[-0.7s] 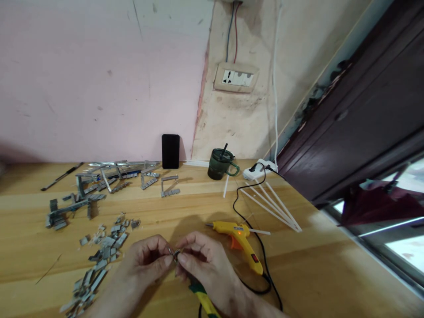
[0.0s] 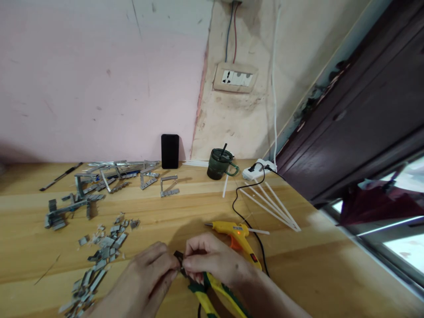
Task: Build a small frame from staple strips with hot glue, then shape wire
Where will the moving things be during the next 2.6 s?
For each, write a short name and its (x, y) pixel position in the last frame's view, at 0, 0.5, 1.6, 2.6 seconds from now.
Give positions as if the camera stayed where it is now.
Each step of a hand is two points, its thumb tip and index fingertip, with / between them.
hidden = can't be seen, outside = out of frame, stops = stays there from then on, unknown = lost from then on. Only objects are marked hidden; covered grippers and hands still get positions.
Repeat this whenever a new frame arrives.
small bent metal wire: (181, 267) (178, 265) (177, 269) (171, 257)
left hand: (177, 270)/(181, 280) (177, 263)/(169, 278) (174, 269)/(173, 281) (178, 257)/(174, 264)
right hand: (183, 265)/(189, 268) (183, 264)/(186, 272) (187, 263)/(185, 275) (176, 253)/(184, 271)

